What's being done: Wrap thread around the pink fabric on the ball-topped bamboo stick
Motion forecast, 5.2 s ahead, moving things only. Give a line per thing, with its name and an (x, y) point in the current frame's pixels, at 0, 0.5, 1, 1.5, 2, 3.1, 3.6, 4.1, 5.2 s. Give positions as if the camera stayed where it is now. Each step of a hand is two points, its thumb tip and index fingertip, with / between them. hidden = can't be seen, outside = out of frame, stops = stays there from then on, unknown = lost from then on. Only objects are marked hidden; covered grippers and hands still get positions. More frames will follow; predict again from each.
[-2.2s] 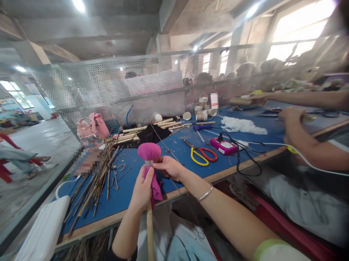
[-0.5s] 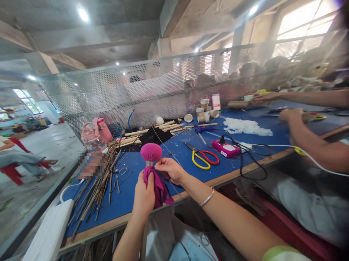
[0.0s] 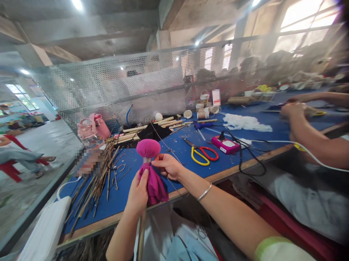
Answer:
left hand: (147, 169)/(149, 166) (144, 167)/(141, 166) (155, 168)/(150, 162) (147, 168)/(149, 169) (149, 167)/(156, 175) (151, 170)/(150, 167) (149, 169)/(149, 167) (150, 169)/(148, 166) (156, 167)/(147, 160)

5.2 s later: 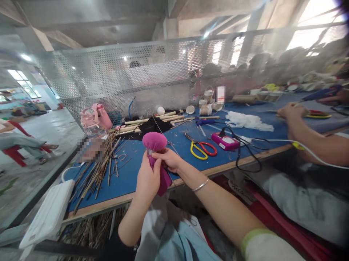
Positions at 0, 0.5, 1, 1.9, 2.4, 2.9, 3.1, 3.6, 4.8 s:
ball-topped bamboo stick with pink fabric: (152, 157) (145, 157) (148, 158) (148, 159) (146, 162) (150, 163) (149, 167) (147, 166) (149, 172)
thin grey thread: (171, 177) (169, 175) (168, 175) (169, 176) (169, 179) (167, 183) (167, 186) (164, 183) (167, 191)
left hand: (156, 157)/(147, 150) (145, 157)/(149, 159) (145, 155)/(153, 168) (153, 160)/(153, 160) (146, 162)/(150, 167) (145, 161)/(157, 169) (138, 158)/(141, 157) (145, 166)/(150, 162) (139, 168)/(141, 161)
right hand: (151, 155)/(152, 154) (153, 154)/(157, 155) (153, 156)/(152, 151) (151, 157)/(152, 155) (152, 158)/(157, 157) (154, 161)/(151, 159) (151, 165)/(157, 163) (149, 166)/(151, 165) (152, 170)/(154, 169)

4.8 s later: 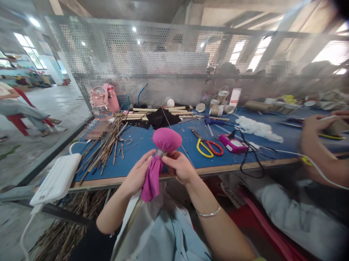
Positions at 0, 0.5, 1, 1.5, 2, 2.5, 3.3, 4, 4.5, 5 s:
ball-topped bamboo stick with pink fabric: (158, 158) (160, 153) (158, 151) (155, 148) (151, 148) (152, 148) (154, 152) (154, 151) (158, 154) (160, 150)
thin grey thread: (174, 178) (172, 177) (172, 176) (174, 172) (172, 171) (171, 170) (171, 168) (170, 171) stops
left hand: (149, 153)/(149, 146) (168, 161)/(157, 146) (168, 163)/(163, 147) (158, 146)/(159, 146) (155, 144)/(156, 147) (156, 145)/(156, 148) (156, 149)/(159, 148) (157, 150)/(154, 142) (156, 146)/(163, 145) (164, 150)/(151, 138)
right hand: (163, 156)/(163, 156) (160, 152)/(159, 149) (161, 150)/(160, 146) (157, 149)/(156, 149) (157, 153)/(157, 153) (158, 154)/(157, 152) (164, 150)/(168, 148) (159, 155)/(160, 154) (164, 152)/(167, 153) (158, 149)/(159, 148)

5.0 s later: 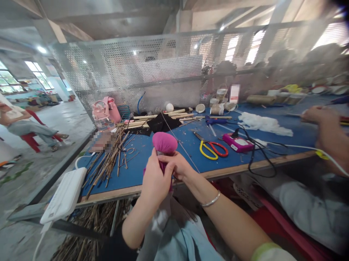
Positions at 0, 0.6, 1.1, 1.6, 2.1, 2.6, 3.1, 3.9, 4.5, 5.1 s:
ball-topped bamboo stick with pink fabric: (161, 159) (158, 160) (159, 164) (160, 160) (158, 162) (160, 163) (162, 167) (161, 160) (159, 162) (162, 165)
thin grey thread: (174, 181) (177, 183) (179, 182) (175, 182) (175, 181) (181, 185) (178, 187) (177, 183) (181, 183) (179, 185)
left hand: (165, 159)/(152, 147) (162, 163)/(162, 165) (161, 167)/(164, 177) (146, 157)/(140, 147) (161, 164)/(161, 158) (159, 165)/(164, 170) unknown
right hand: (158, 159)/(160, 157) (167, 161)/(168, 162) (167, 163)/(173, 161) (162, 158)/(166, 158) (162, 159)/(164, 158) (169, 163)/(173, 164) (170, 167)/(166, 166) (165, 160)/(166, 158) (171, 164)/(178, 166) (167, 165)/(173, 167)

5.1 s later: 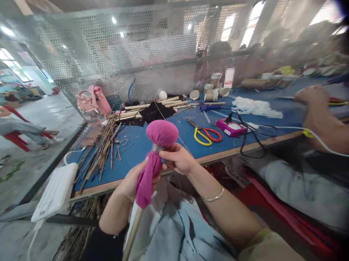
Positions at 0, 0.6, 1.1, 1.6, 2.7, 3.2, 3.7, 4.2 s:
ball-topped bamboo stick with pink fabric: (155, 154) (156, 151) (151, 153) (153, 158) (146, 119) (150, 121) (149, 122) (151, 128)
thin grey thread: (173, 173) (170, 175) (173, 171) (167, 184) (172, 135) (171, 136) (169, 134) (167, 136)
left hand: (147, 155)/(160, 166) (161, 158)/(150, 142) (158, 156)/(158, 161) (156, 164)/(157, 178) (147, 117)/(149, 124) (151, 120)/(151, 126) (146, 120)/(148, 130) (156, 130)/(155, 134)
right hand: (160, 154)/(167, 155) (154, 150)/(155, 148) (160, 156)/(164, 159) (161, 155)/(165, 156) (151, 118)/(154, 121) (159, 114)/(162, 118) (154, 117)/(159, 121) (156, 124)/(157, 130)

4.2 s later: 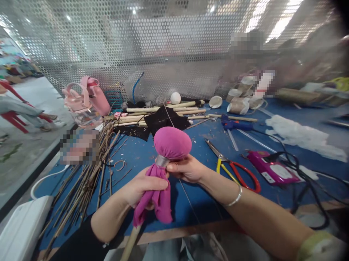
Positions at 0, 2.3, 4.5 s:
ball-topped bamboo stick with pink fabric: (160, 167) (154, 171) (132, 224)
thin grey thread: (185, 192) (194, 219) (147, 248)
left hand: (167, 180)/(165, 178) (151, 157)/(163, 160) (141, 222)/(145, 221)
right hand: (168, 167)/(168, 166) (153, 176)/(157, 172) unknown

